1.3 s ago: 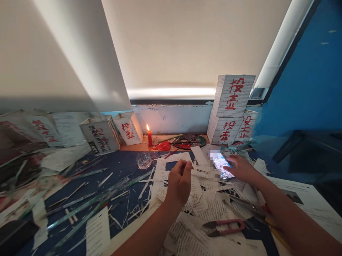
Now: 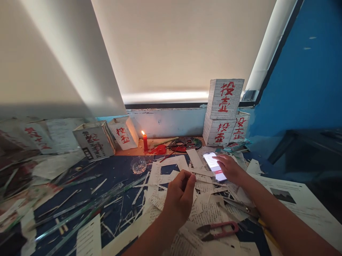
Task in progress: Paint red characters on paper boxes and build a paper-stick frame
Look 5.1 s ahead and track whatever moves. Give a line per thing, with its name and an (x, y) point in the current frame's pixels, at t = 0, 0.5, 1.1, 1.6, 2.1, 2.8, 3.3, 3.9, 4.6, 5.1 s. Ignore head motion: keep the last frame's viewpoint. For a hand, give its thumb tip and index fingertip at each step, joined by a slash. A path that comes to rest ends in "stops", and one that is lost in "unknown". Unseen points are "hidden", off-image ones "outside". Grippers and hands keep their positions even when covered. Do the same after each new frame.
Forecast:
thin white paper stick: (201, 176) (201, 177) (202, 177) (201, 177) (201, 177) (201, 177) (201, 177) (201, 177) (190, 176) (194, 177)
left hand: (195, 177)/(194, 186) (195, 177)/(195, 186) (196, 177)/(195, 187) (196, 177)/(195, 187) (195, 177)/(195, 187) (196, 177)/(195, 187) (196, 177)/(195, 187) (196, 177)/(195, 188) (192, 178)/(193, 178) (195, 187)/(196, 185)
right hand: (219, 162)/(213, 158) (221, 162)/(215, 158) (223, 163)/(216, 158) (226, 163)/(217, 158) (224, 161)/(216, 157) (226, 162)/(217, 157) (227, 162)/(217, 158) (228, 163)/(221, 162) (228, 162)/(219, 159) (213, 178)/(203, 172)

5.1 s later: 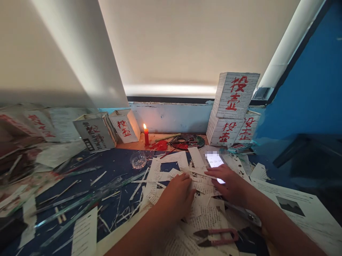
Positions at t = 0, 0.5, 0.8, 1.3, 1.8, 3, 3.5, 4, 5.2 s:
thin white paper stick: (194, 178) (199, 185) (200, 185) hidden hidden hidden hidden hidden hidden
short white paper stick: hidden hidden hidden hidden hidden hidden (95, 187) (89, 193) hidden
right hand: (215, 181)/(205, 173) (208, 198)/(200, 196) (207, 198)/(211, 206) (207, 201)/(220, 207) (206, 200)/(219, 206) stops

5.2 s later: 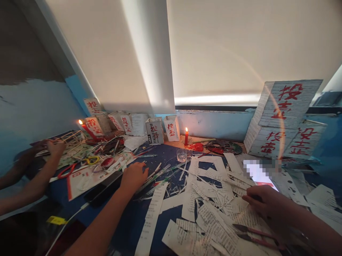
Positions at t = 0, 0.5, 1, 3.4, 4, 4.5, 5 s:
stick in clear green-printed wrapper: hidden hidden hidden (301, 170) (291, 171) hidden hidden
right hand: (243, 197)/(256, 206) (244, 197)/(258, 205) (243, 197)/(257, 207) (310, 176)/(312, 173) (307, 181)/(300, 174) unknown

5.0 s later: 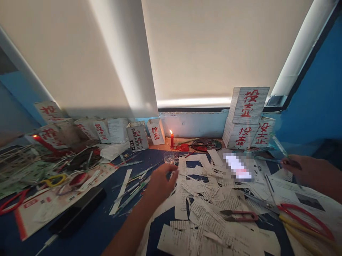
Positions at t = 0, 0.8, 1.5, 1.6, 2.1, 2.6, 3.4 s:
short white paper stick: hidden (220, 182) (206, 171) (205, 171) (204, 172) (210, 175) (213, 177)
stick in clear green-printed wrapper: hidden (220, 164) (276, 167) hidden hidden hidden hidden
left hand: (177, 171)/(177, 170) (226, 190)/(226, 196) (212, 173)/(209, 174) (210, 173)/(208, 174) (209, 172)/(206, 172) (215, 179)/(213, 180) (219, 183)/(219, 186)

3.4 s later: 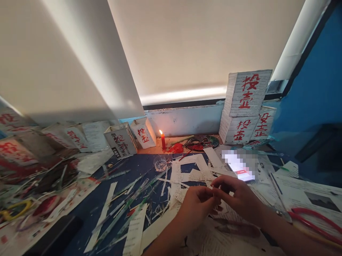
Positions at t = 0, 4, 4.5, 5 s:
printed paper box with black and red characters: (120, 142) (123, 147) (222, 227) (221, 218)
left hand: (222, 199)/(222, 201) (77, 122)/(79, 126) (201, 182)/(197, 180) (191, 191)/(207, 185)

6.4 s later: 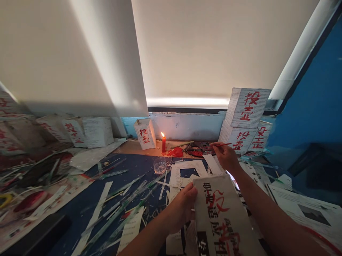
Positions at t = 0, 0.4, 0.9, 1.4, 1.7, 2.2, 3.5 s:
red paintbrush: (215, 145) (210, 150) (210, 150) (209, 151) (209, 151) (209, 150) (253, 155)
left hand: (196, 188)/(208, 185) (197, 186)/(207, 184) (196, 186)/(207, 184) (196, 188)/(208, 183) (196, 187)/(207, 183) (193, 183)/(206, 181) (189, 179)/(198, 178)
right hand: (214, 146)/(211, 146) (209, 151)/(206, 151) (210, 152)/(207, 152) (210, 153)/(206, 153) (210, 153)/(206, 153) (210, 153)/(206, 153) (254, 157)/(261, 155)

